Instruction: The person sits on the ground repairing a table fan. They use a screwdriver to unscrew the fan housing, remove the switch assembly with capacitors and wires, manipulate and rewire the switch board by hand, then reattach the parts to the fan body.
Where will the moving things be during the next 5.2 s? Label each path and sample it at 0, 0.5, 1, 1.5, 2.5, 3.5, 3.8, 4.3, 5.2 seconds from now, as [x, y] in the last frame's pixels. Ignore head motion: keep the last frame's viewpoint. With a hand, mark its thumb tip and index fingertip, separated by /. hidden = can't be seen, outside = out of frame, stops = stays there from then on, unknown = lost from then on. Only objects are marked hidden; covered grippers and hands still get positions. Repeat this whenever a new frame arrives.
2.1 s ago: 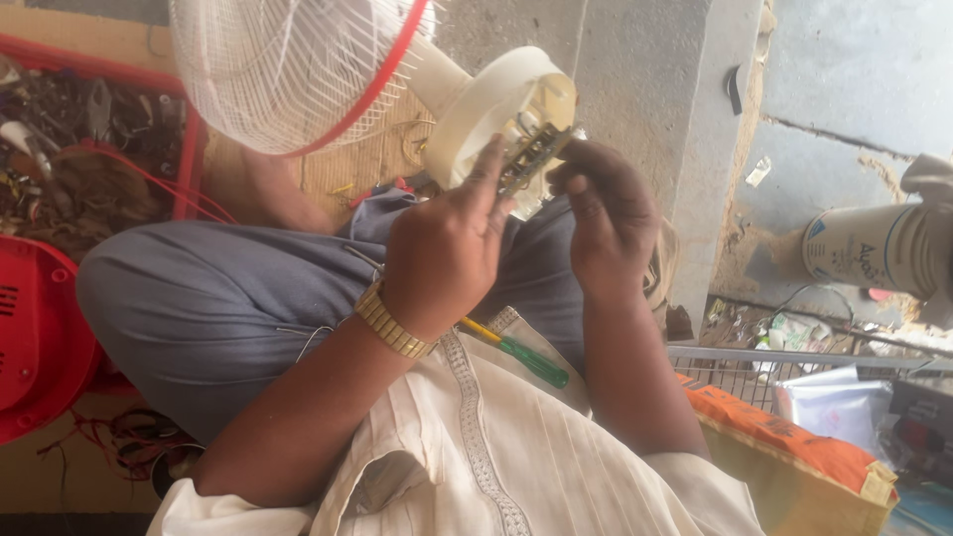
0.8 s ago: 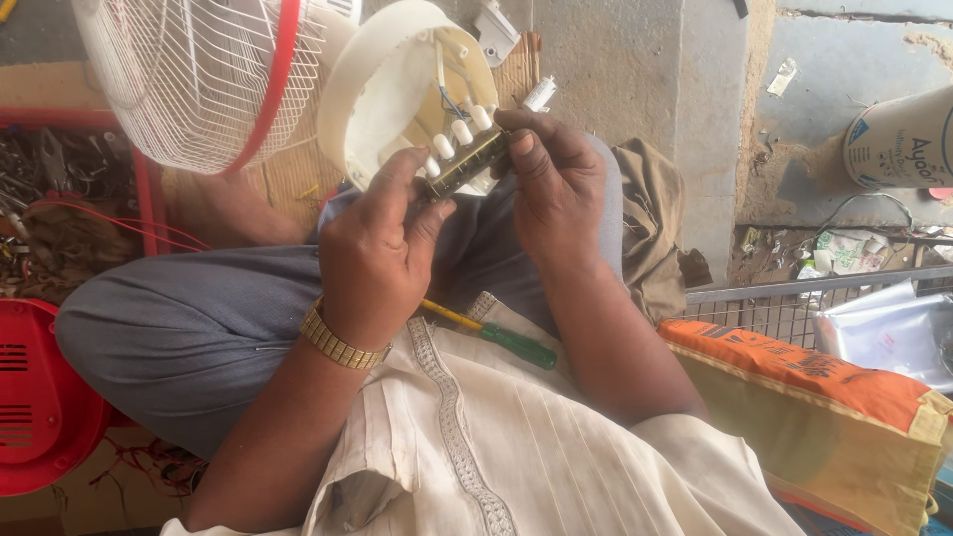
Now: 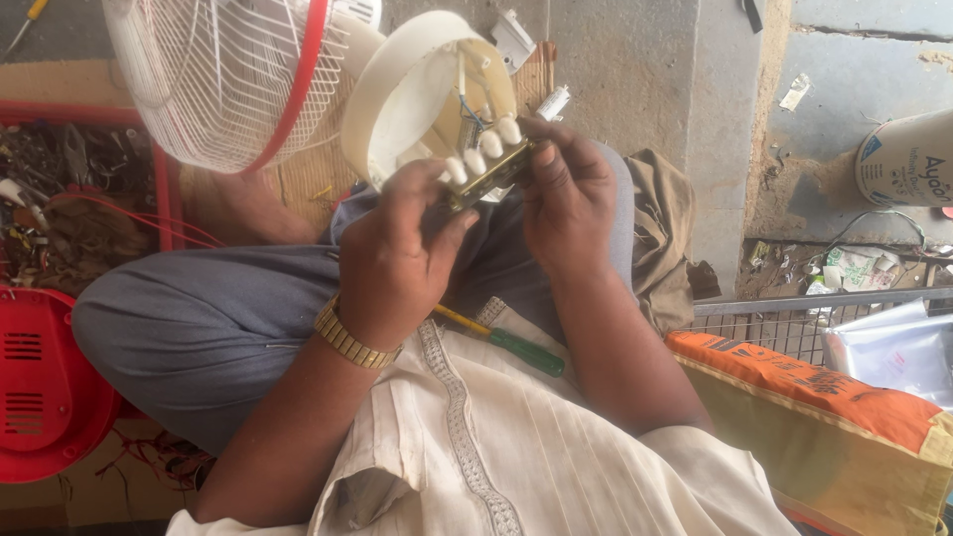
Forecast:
push-button switch assembly with white buttons: [488, 167] [517, 149] [496, 144] [452, 122] [466, 173] [511, 217] [516, 223] [525, 236] [526, 235]
left hand: [472, 209]/[437, 153] [501, 196]/[489, 133] [474, 190]/[451, 164] [414, 164]/[393, 123] [426, 210]/[427, 190] [479, 242]/[477, 210] [483, 246]/[478, 214] [493, 259]/[493, 225] [493, 259]/[497, 230]
right hand: [549, 151]/[536, 129] [568, 128]/[542, 121] [564, 122]/[553, 124] [496, 57]/[509, 106] [518, 140]/[514, 139] [549, 180]/[549, 162] [553, 193]/[554, 175] [560, 210]/[561, 190] [562, 206]/[560, 188]

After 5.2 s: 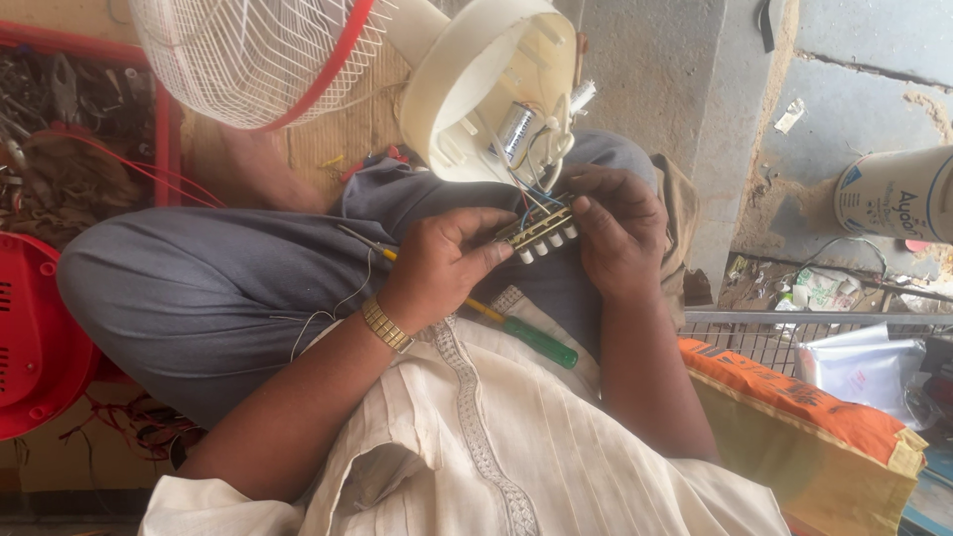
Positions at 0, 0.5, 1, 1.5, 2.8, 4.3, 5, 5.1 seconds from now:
left hand: [506, 248]/[512, 220] [505, 249]/[513, 222] [509, 248]/[519, 225] [505, 246]/[514, 221] [492, 233]/[498, 228] [511, 254]/[502, 233] [495, 243]/[497, 230] [495, 243]/[496, 224]

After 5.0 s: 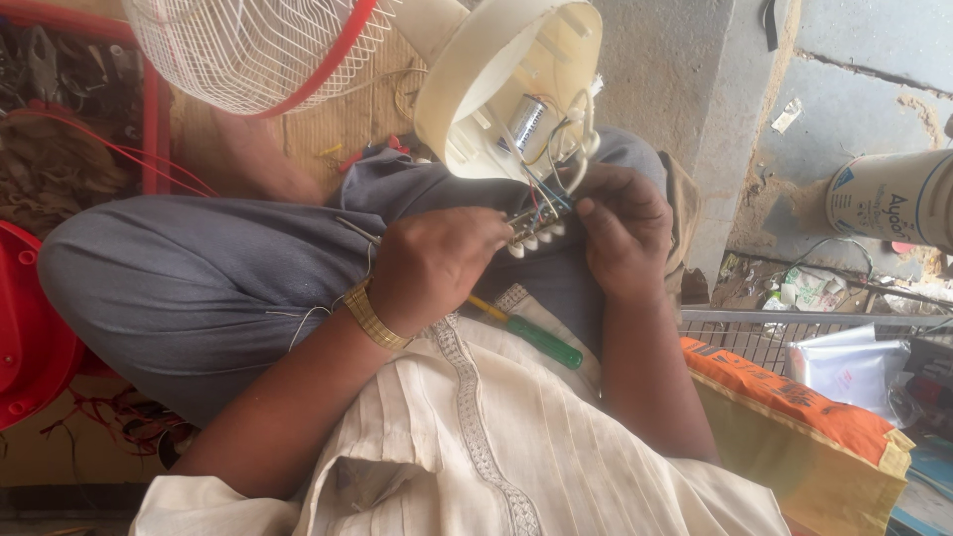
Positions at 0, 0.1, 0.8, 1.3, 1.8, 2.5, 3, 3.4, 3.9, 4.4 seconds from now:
push-button switch assembly with white buttons: [536, 223] [544, 229] [543, 227] [539, 215] [521, 212] [525, 191] [548, 201] [548, 212] [541, 221] [540, 220]
small yellow tester screwdriver: hidden hidden hidden hidden hidden hidden hidden hidden [617, 287] [601, 267]
left hand: [499, 240]/[502, 227] [499, 240]/[500, 221] [490, 244]/[505, 205] [526, 260]/[516, 182] [507, 241]/[501, 180] [497, 217]/[497, 152] [520, 226]/[527, 159] [523, 234]/[528, 172] [519, 243]/[531, 190] [520, 241]/[525, 190]
right hand: [583, 203]/[584, 181] [590, 201]/[587, 185] [605, 229]/[598, 202] [587, 217]/[583, 195] [567, 217]/[569, 196] [519, 297]/[513, 282] [426, 195]/[410, 151] [445, 240]/[427, 209] [613, 303]/[617, 271] [607, 275]/[609, 257]

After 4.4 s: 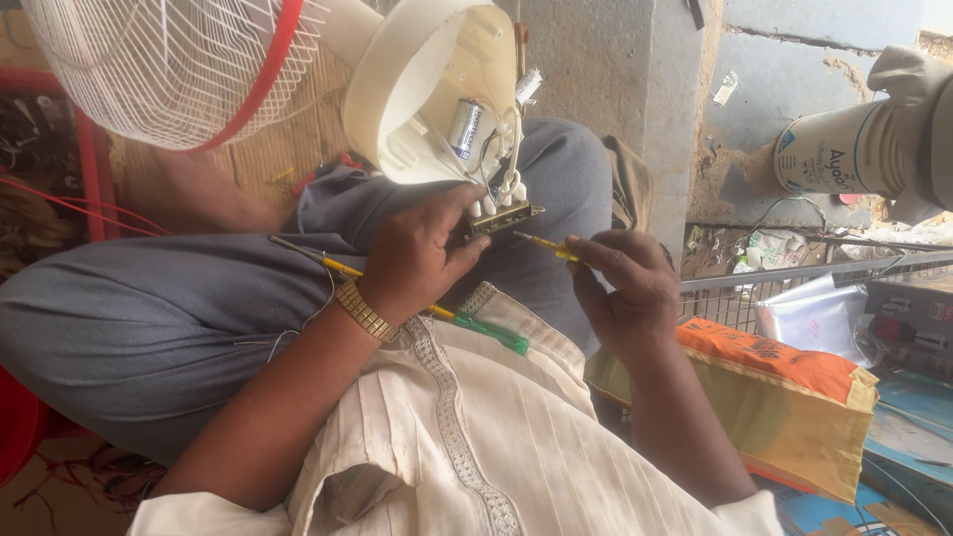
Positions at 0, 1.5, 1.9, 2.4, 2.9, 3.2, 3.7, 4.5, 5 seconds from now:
push-button switch assembly with white buttons: [500, 216] [510, 207] [504, 207] [497, 209] [494, 214] [494, 209] [492, 209] [480, 212] [476, 211]
small yellow tester screwdriver: [566, 253] [545, 232] [535, 236] [532, 233] [526, 236] [528, 232] [524, 233] [511, 236] [510, 235]
left hand: [485, 240]/[481, 189] [484, 225]/[494, 211] [470, 228]/[491, 221] [473, 223]/[482, 216] [470, 226]/[473, 224] [461, 221]/[477, 214] [460, 221]/[475, 214] [449, 224]/[468, 215] [446, 224]/[458, 218]
right hand: [573, 260]/[572, 242] [551, 237]/[543, 219] [547, 245]/[541, 226] [541, 244]/[541, 225] [535, 244]/[536, 231] [537, 241]/[538, 229] [533, 239]/[534, 229] [517, 244]/[519, 229] [515, 242]/[517, 229]

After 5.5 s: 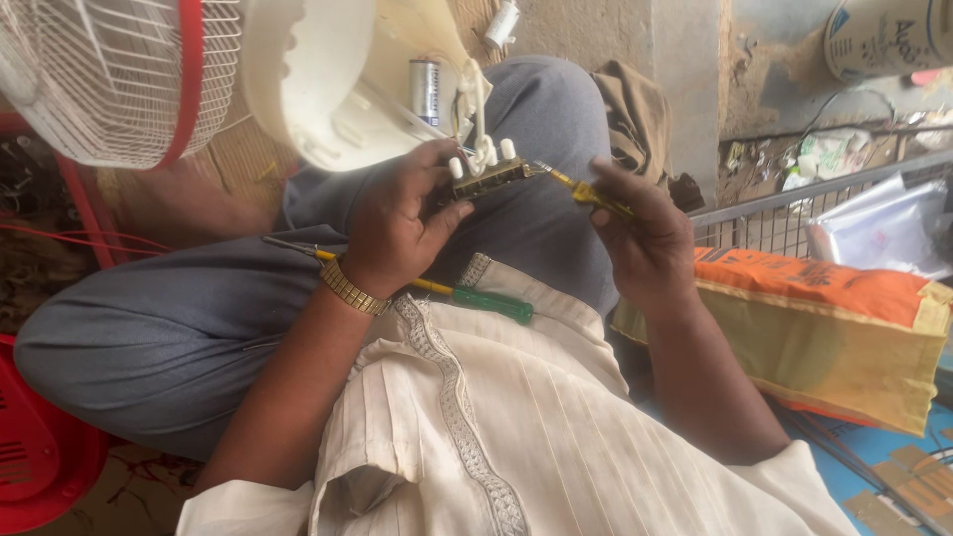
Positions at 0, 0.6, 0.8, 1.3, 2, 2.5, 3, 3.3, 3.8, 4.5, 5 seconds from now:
push-button switch assembly with white buttons: [488, 174] [500, 174] [501, 172] [499, 175] [501, 171] [501, 167] [503, 166] [507, 165] [513, 159] [501, 164] [492, 168]
small yellow tester screwdriver: [582, 192] [562, 126] [557, 128] [561, 125] [550, 127] [567, 115] [565, 193] [547, 180] [548, 178] [537, 183] [533, 186]
left hand: [466, 203]/[453, 155] [483, 204]/[477, 155] [484, 202]/[479, 155] [481, 206]/[469, 154] [492, 216]/[465, 149] [489, 202]/[473, 141] [490, 195]/[471, 147] [488, 193]/[465, 169] [481, 186]/[488, 165] [475, 184]/[483, 171] [463, 187]/[480, 171]
right hand: [595, 207]/[599, 172] [549, 172]/[547, 145] [547, 170]/[544, 150] [545, 168]/[548, 144] [549, 161]/[551, 146] [577, 153]/[570, 130] [574, 196]/[566, 181] [564, 188]/[550, 178] [560, 181]/[548, 171] [551, 191]/[539, 173] [542, 193]/[536, 174]

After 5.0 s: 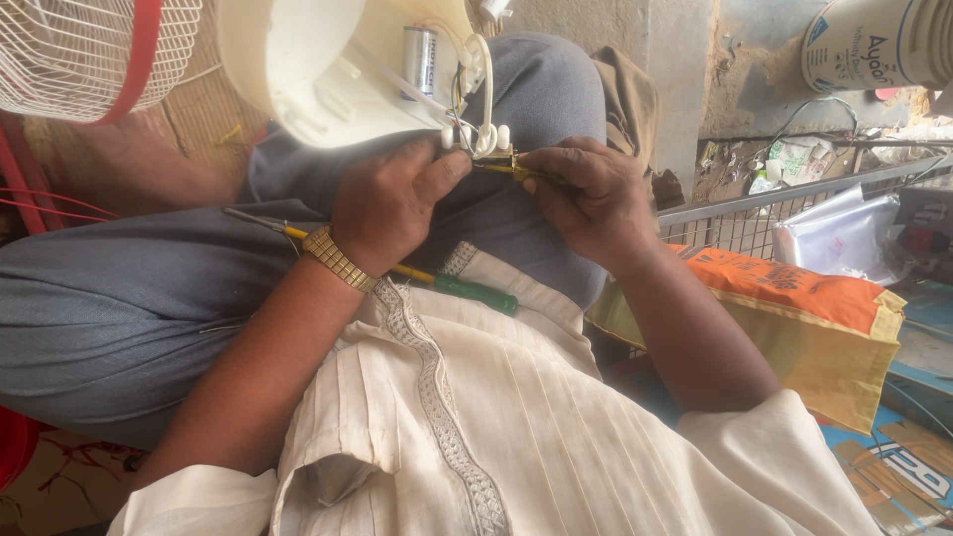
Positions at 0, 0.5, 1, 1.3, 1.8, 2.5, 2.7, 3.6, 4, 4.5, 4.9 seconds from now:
push-button switch assembly with white buttons: [481, 150] [479, 151] [476, 149] [472, 152] [469, 152] [464, 156] [473, 156] [496, 161] [509, 148] stops
small yellow tester screwdriver: [523, 173] [517, 172] [515, 174] [508, 178] [507, 177] [528, 203] [574, 170] [568, 111] [581, 101] stops
left hand: [449, 168]/[469, 153] [446, 168]/[454, 154] [444, 169]/[455, 152] [438, 169]/[454, 156] [449, 168]/[457, 158] [436, 177]/[425, 141] [448, 176]/[433, 130] [479, 185]/[479, 131] [486, 181]/[472, 111] [489, 174]/[473, 107] [489, 177]/[474, 124]
right hand: [531, 181]/[527, 161] [527, 179]/[522, 161] [521, 182]/[519, 162] [517, 186]/[515, 166] [510, 183]/[511, 167] [543, 207]/[538, 185] [571, 188]/[577, 156] [537, 159]/[541, 137] [550, 148]/[556, 125] [561, 138]/[562, 118] [553, 138]/[552, 121]

